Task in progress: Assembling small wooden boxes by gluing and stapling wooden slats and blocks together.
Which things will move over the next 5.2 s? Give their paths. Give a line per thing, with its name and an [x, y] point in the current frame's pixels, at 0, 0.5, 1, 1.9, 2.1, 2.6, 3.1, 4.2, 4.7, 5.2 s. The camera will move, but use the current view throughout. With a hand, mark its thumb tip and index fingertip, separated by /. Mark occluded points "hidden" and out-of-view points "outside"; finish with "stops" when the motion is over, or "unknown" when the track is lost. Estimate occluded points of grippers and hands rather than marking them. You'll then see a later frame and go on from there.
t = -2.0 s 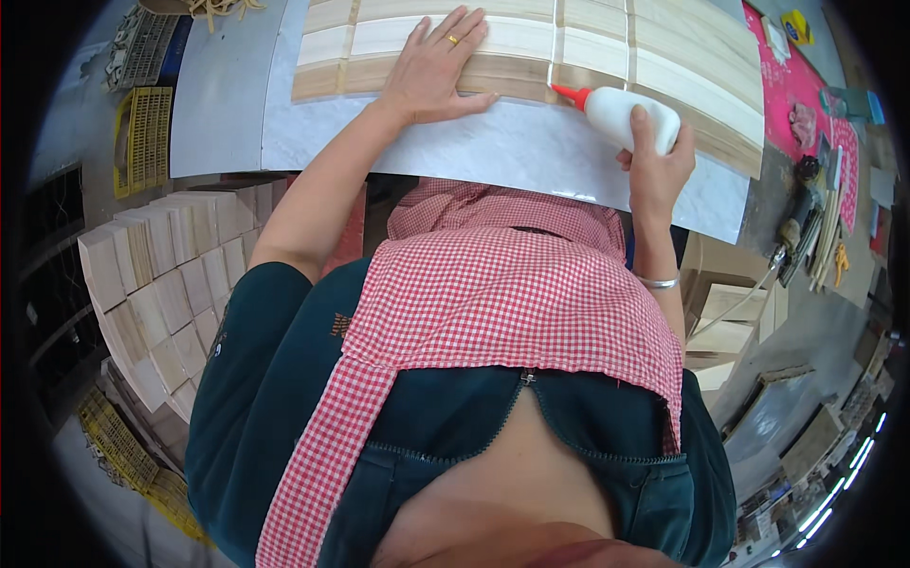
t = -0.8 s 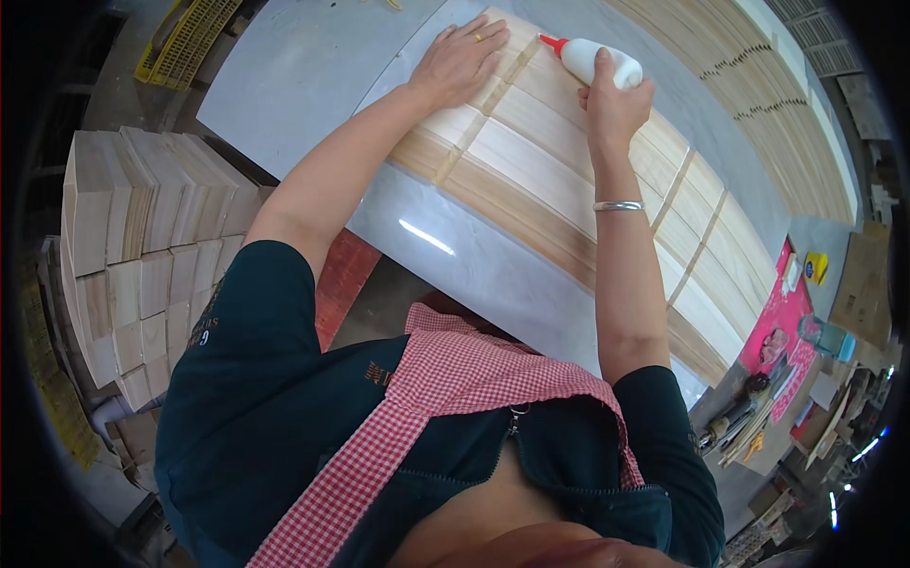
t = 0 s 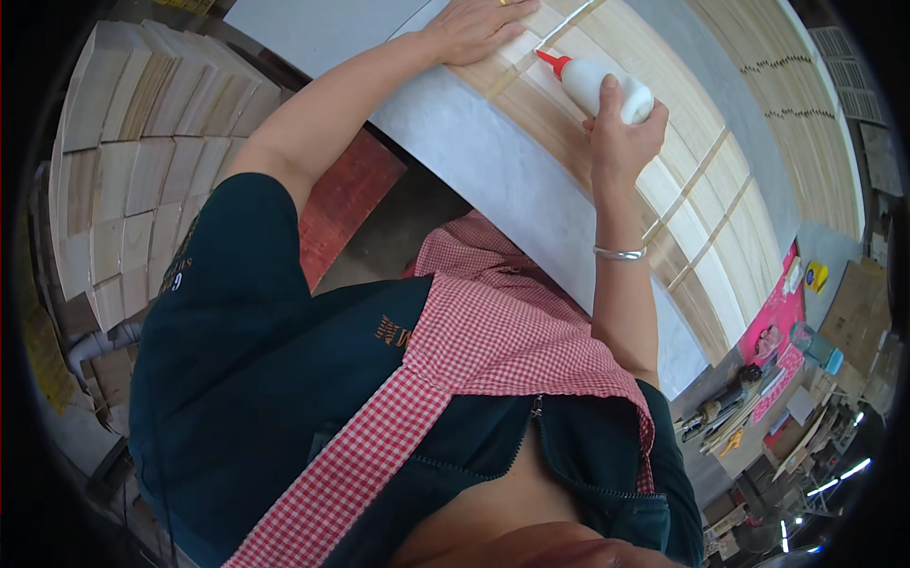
white glue bottle with red nozzle: [600, 87] [564, 126] [601, 147] [671, 253] [681, 251] [688, 256] [738, 265] [778, 306] stops
crumpled pink rag: [766, 341] [766, 341] [766, 341] [769, 302] [759, 301] [788, 331] [764, 337] stops
grooved wooden slat that folds into a box frame: [566, 145] [566, 145] [566, 145] [566, 145] [566, 145] [566, 145] [566, 145] [646, 222] [649, 213] [686, 207]
left hand: [522, 29]/[534, 10] [523, 31]/[534, 17] [632, 157]/[646, 139] [716, 299]/[704, 276] [713, 299]/[708, 276] [735, 302]/[731, 285] [788, 277]/[776, 273] [507, 113]/[546, 82] [502, 96]/[543, 64] [468, 84]/[465, 77]
right hand: [608, 78]/[632, 96] [570, 122]/[596, 132] [640, 201]/[665, 192] [770, 305]/[778, 297] [761, 295]/[767, 291] [781, 318]/[782, 328] [750, 298]/[772, 285] [687, 322]/[718, 306] [695, 308]/[716, 297] [723, 338]/[730, 339]

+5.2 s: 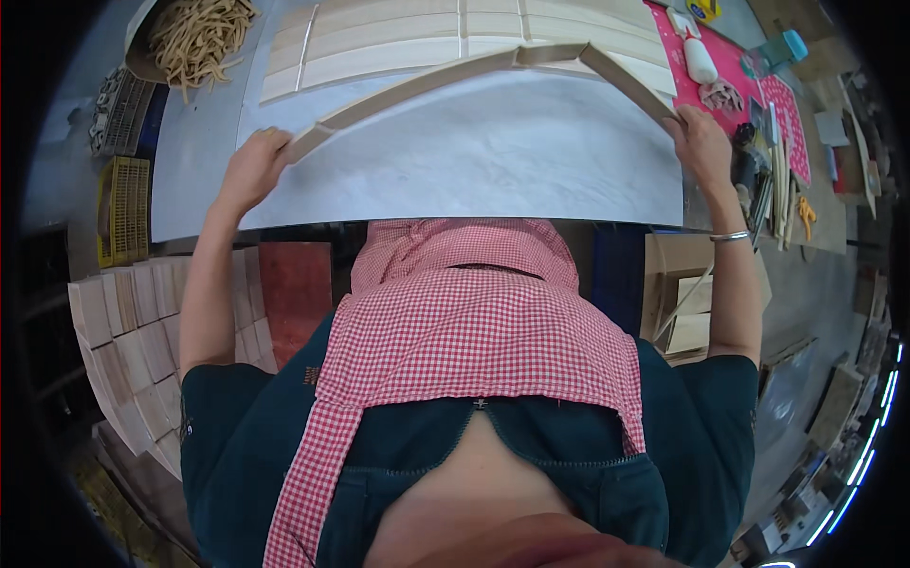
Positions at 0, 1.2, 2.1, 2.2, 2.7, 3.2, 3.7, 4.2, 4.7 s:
grooved wooden slat that folds into a box frame: [462, 68] [446, 145] [440, 143] [439, 141] [464, 128] [478, 103] [468, 83] [453, 89] [472, 92]
yellow and black pneumatic staple gun: [748, 168] [748, 168] [748, 168] [748, 168] [748, 168] [753, 158] [729, 220] [562, 192] [567, 187]
left hand: [287, 153]/[285, 151] [404, 123]/[401, 104] [408, 179]/[386, 111] [409, 179]/[387, 111] [398, 179]/[379, 117] [412, 160]/[406, 123] [449, 134]/[420, 92] [450, 135]/[418, 89] [455, 135]/[432, 90]
right hand: [667, 126]/[675, 120] [474, 163]/[494, 148] [407, 185]/[389, 168] [404, 186]/[382, 171] [627, 126]/[644, 100] [741, 172]/[759, 174] [684, 219]/[690, 216] [515, 239]/[537, 206] [524, 232]/[549, 199]

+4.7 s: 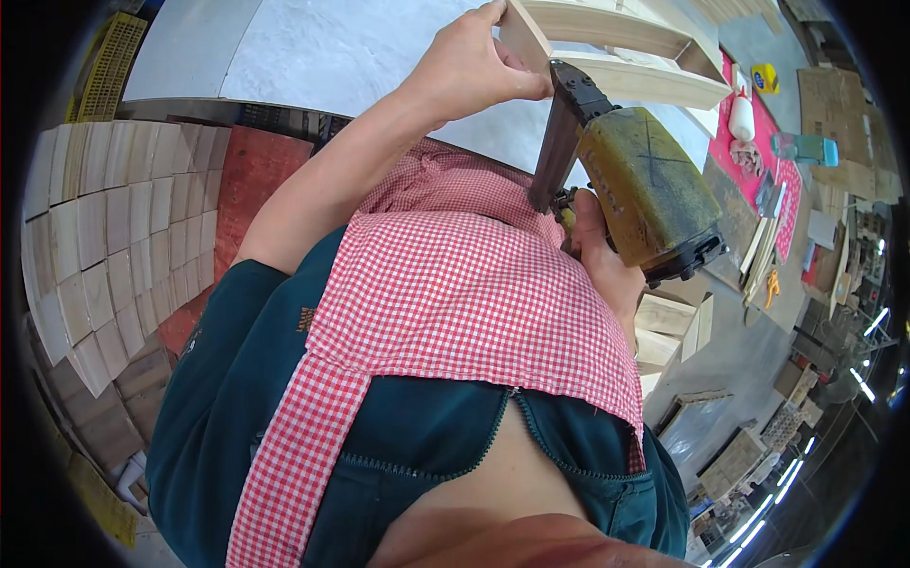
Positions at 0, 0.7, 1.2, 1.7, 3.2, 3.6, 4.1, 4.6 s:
white glue bottle with red nozzle: [741, 115] [741, 115] [741, 115] [741, 115] [744, 113] [765, 116] [555, 109] [553, 92]
grooved wooden slat that folds into a box frame: [619, 54] [621, 33] [626, 36] [596, 31] [515, 86] [548, 107] stops
yellow and black pneumatic staple gun: [628, 177] [619, 178] [621, 177] [701, 199] hidden [725, 233] stops
left hand: [545, 79]/[532, 27] [555, 56]/[538, 28] [558, 55]/[543, 31] [509, 21]/[499, 42] [498, 136]/[517, 105] [538, 143]/[559, 124] [533, 172]/[547, 156] [533, 170]/[542, 156]
right hand: [572, 202]/[597, 179] [565, 209]/[594, 185] [561, 208]/[594, 183] [664, 216]/[688, 205] [730, 111]/[747, 133] [772, 128]/[773, 137] [559, 122]/[600, 77] [551, 105]/[594, 61]

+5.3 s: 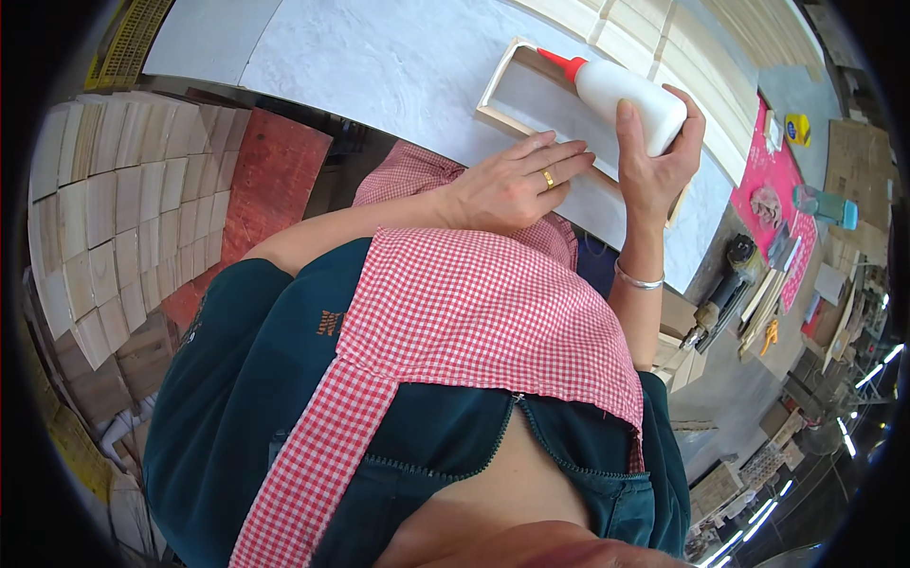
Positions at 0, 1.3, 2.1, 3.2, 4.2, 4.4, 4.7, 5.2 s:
white glue bottle with red nozzle: [623, 102] [723, 232] [700, 277] [645, 223] [736, 268] [773, 200] [769, 160] hidden
left hand: [555, 195]/[563, 185] [542, 193]/[554, 184] [543, 194]/[557, 186] [546, 217]/[556, 208] [535, 218]/[546, 212] [479, 204]/[495, 195] [430, 180]/[451, 167] [395, 128]/[401, 127]
right hand: [619, 107]/[668, 89] [728, 235]/[751, 240] [704, 286]/[728, 281] [644, 228]/[686, 221] [735, 277]/[750, 283] [767, 202]/[780, 223] [762, 165]/[768, 186] [708, 382]/[698, 381]

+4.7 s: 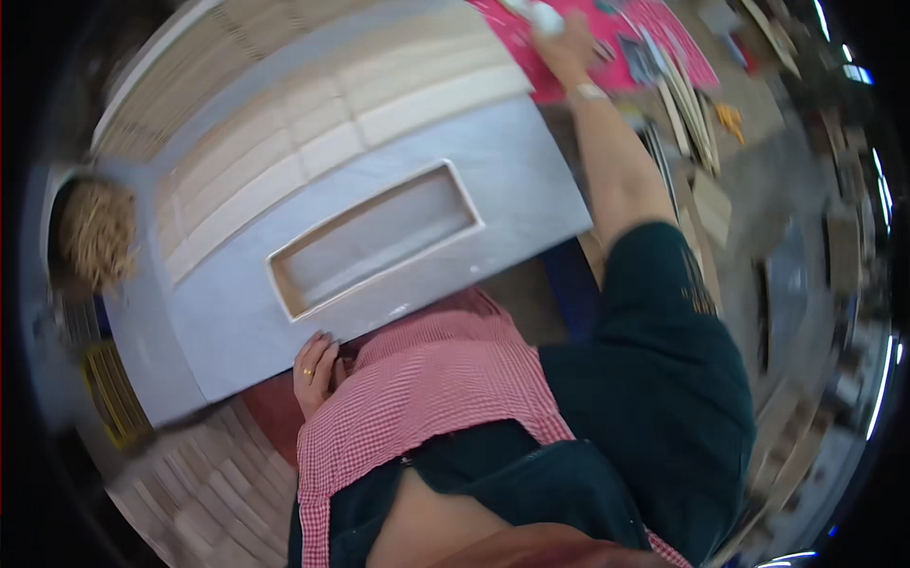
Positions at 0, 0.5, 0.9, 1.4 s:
thin rectangular wooden panel: hidden [668, 288] [674, 275] [744, 244]
left hand: [342, 363]/[341, 347] [302, 349]/[305, 343] [294, 350]/[302, 351] [314, 348]/[310, 335]
right hand: [539, 30]/[564, 34] [715, 230]/[708, 238] [651, 274]/[654, 300] [699, 254]/[696, 259]

